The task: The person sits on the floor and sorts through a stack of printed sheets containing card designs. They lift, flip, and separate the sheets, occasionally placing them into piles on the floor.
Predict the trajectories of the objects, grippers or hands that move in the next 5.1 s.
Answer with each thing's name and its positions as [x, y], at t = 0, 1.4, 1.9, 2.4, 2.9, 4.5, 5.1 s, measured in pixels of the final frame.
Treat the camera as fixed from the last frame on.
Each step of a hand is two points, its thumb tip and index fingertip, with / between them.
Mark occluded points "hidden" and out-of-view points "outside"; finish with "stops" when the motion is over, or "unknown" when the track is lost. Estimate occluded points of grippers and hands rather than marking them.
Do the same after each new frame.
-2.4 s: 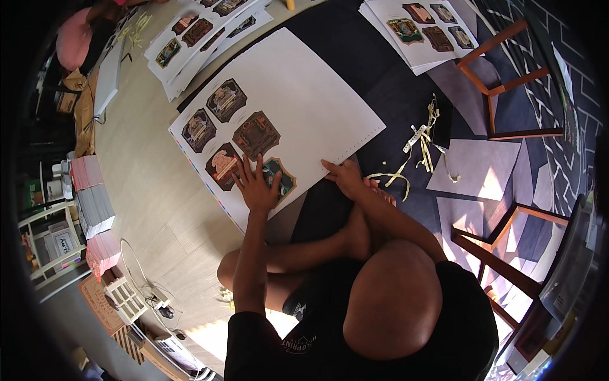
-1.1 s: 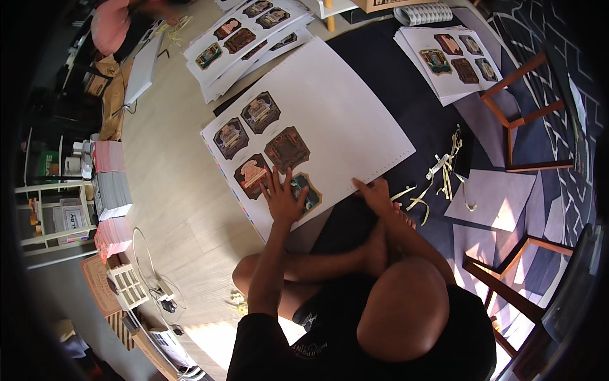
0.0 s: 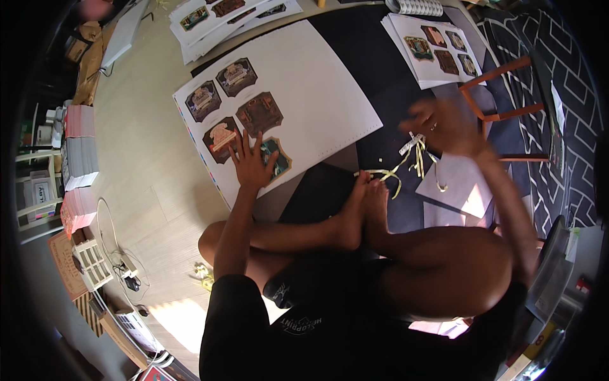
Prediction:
left hand: [277, 153]/[261, 133] [321, 143]/[314, 120] unknown
right hand: [404, 132]/[414, 119] [349, 132]/[351, 130] [343, 138]/[345, 138] [331, 139]/[335, 137] [338, 139]/[338, 140] [348, 147]/[350, 153] [374, 132]/[374, 133]

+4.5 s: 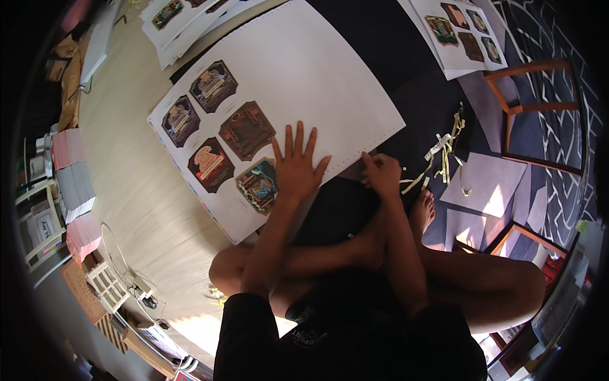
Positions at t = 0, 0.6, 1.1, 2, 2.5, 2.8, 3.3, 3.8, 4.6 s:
right hand: [365, 158]/[366, 164] [395, 137]/[394, 137] [398, 130]/[401, 129] [386, 126]/[381, 126] [384, 125]/[381, 126] [384, 126]/[381, 127] [383, 130]/[384, 140] [384, 131]/[397, 131] [378, 131]/[374, 135]

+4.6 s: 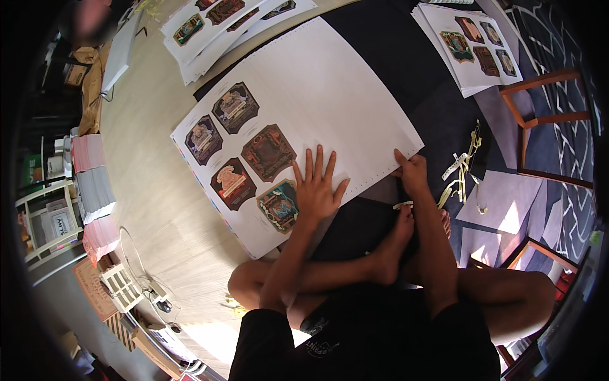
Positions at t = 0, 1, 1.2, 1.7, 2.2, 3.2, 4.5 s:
right hand: [397, 150]/[393, 154] [396, 151]/[394, 150] [394, 151]/[393, 150] [394, 150]/[393, 152] [398, 150]/[407, 147] [390, 152]/[388, 150] [386, 164]/[393, 160]

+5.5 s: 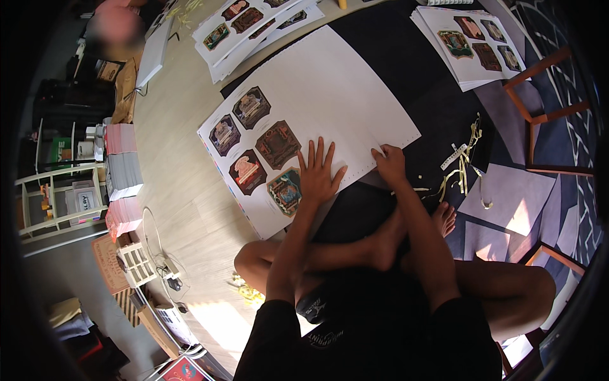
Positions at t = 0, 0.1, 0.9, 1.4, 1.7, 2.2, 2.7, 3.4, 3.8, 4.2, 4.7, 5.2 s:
right hand: [373, 151]/[376, 155] [372, 151]/[375, 155] [361, 158]/[366, 166] [362, 158]/[367, 167] [363, 159]/[369, 165] [349, 179]/[355, 175] [345, 170]/[349, 177] [348, 172]/[354, 174] [350, 167]/[354, 173] [349, 168]/[353, 172] [355, 175]/[366, 170] [353, 167]/[359, 173]

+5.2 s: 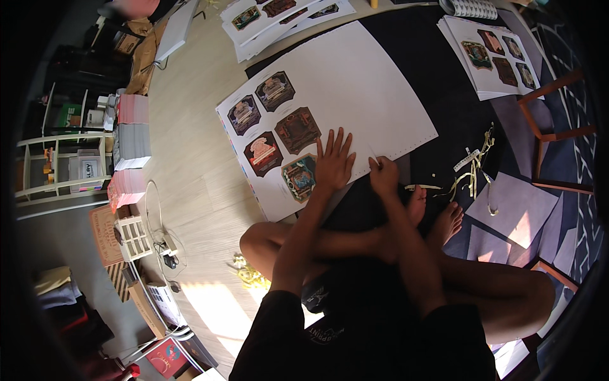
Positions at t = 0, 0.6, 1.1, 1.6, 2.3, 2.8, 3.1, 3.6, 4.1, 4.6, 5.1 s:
right hand: [371, 159]/[376, 166] [371, 159]/[377, 167] [370, 166]/[377, 164] [353, 170]/[358, 173] [352, 168]/[356, 174] [364, 177]/[371, 174] [359, 176]/[367, 173] [359, 172]/[367, 176] [360, 172]/[367, 177] [367, 162]/[369, 168] [354, 162]/[359, 163]

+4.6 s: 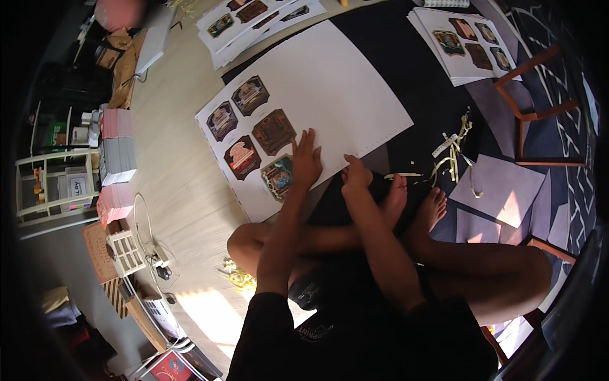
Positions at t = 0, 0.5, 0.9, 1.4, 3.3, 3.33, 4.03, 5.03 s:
stack of large white sheets printed with five card designs: [298, 115] [303, 114] [303, 114] [294, 132] [283, 133] [282, 131] [316, 112] [322, 119]
left hand: [319, 148]/[312, 129] [318, 146]/[312, 128] [314, 171]/[303, 167] [307, 181]/[304, 179] [284, 199]/[293, 202] [282, 199]/[291, 201] [252, 130]/[253, 131] [253, 125]/[249, 131]
right hand: [345, 155]/[348, 161] [332, 156]/[338, 157] [332, 157]/[335, 156] [325, 186]/[329, 190] [265, 71]/[276, 63] [265, 70]/[276, 62] [385, 56]/[395, 63] [414, 76]/[425, 72]

